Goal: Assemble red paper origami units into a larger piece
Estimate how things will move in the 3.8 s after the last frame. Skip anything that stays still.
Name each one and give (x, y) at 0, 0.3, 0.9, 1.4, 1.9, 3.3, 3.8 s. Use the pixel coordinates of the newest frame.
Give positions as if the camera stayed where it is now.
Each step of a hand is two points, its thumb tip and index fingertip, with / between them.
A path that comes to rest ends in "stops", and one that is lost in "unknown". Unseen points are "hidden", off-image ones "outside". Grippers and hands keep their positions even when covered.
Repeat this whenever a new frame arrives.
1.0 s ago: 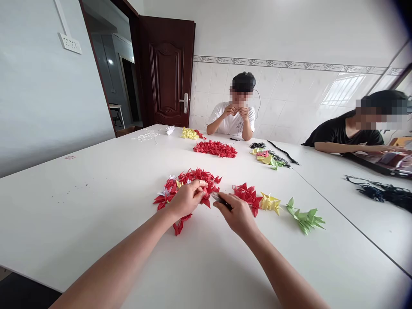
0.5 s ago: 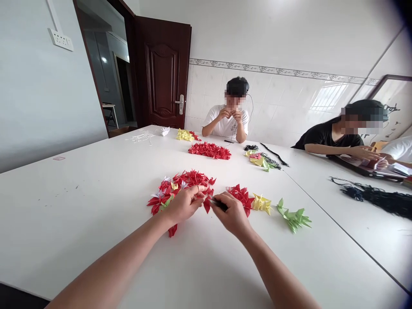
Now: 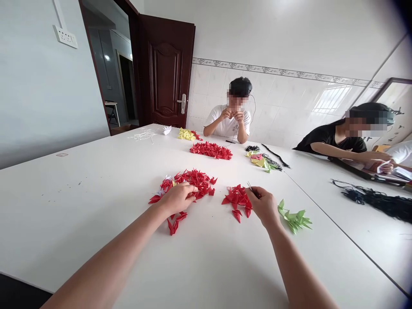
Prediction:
black thread snips: (254, 191) (254, 190) (253, 195) (221, 207) (222, 199) (220, 202) (218, 201)
red origami crane: hidden hidden (200, 200) (209, 203) (210, 198) stops
left hand: (194, 197)/(198, 194) (191, 199)/(191, 203) (192, 189)/(198, 186) (203, 203)/(213, 196) (211, 201)/(213, 192) (209, 196)/(207, 184) (208, 196)/(207, 184)
right hand: (246, 190)/(246, 194) (247, 188)/(246, 194) (245, 193)/(247, 199) (216, 206)/(211, 200) (214, 198)/(212, 199) stops

